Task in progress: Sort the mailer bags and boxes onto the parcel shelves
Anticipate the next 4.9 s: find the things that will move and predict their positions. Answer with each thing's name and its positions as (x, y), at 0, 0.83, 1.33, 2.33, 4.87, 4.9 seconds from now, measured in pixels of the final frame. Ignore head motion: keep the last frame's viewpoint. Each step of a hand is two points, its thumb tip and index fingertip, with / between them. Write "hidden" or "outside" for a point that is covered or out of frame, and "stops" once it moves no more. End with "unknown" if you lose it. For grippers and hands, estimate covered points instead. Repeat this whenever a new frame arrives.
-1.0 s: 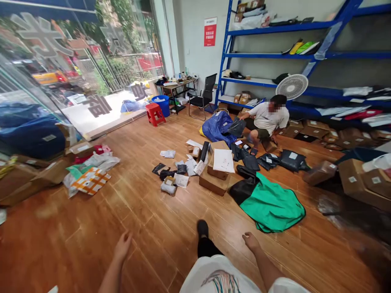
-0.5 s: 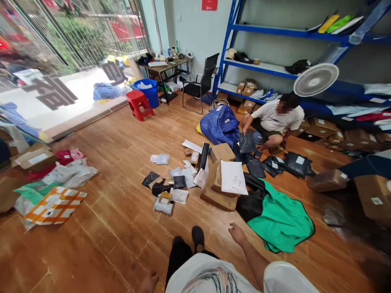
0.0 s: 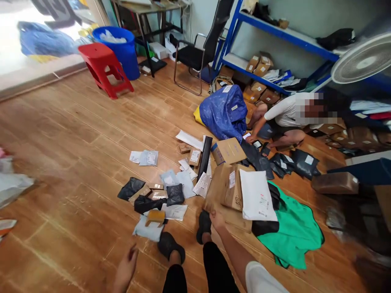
long black wrapped package: (205, 156) (204, 162) (168, 173) (150, 190) hidden hidden
long white plastic mailer: hidden (199, 185) (199, 185) (199, 185) (184, 184) (182, 188)
left hand: (140, 249)/(141, 246) (172, 188)/(174, 185) (174, 185)/(169, 178) (152, 189)/(151, 187) (171, 185)/(172, 183) (173, 186)/(174, 183)
right hand: (212, 214)/(212, 210) (201, 165)/(201, 163) (173, 184)/(169, 177) (173, 195)/(170, 192) (182, 189)/(181, 186) (180, 194)/(179, 191)

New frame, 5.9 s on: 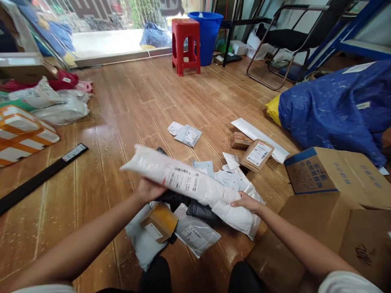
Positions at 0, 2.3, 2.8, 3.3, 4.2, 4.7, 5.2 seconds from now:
long white plastic mailer: (189, 186) (43, 201) stops
plump black mailer bag: (205, 213) (205, 213) (206, 201) (234, 191) stops
narrow brown cardboard box: (157, 171) (157, 171) (158, 171) (148, 156) (125, 216) hidden hidden
small flat brown box: (182, 170) (182, 170) (182, 170) (182, 170) (136, 185) (117, 214) (114, 214)
right hand: (232, 206)/(226, 201) (209, 186)/(209, 184) (200, 194)/(200, 182) (191, 171)/(193, 168) (137, 189)/(142, 189) (134, 248)/(131, 240) (153, 234)/(160, 206)

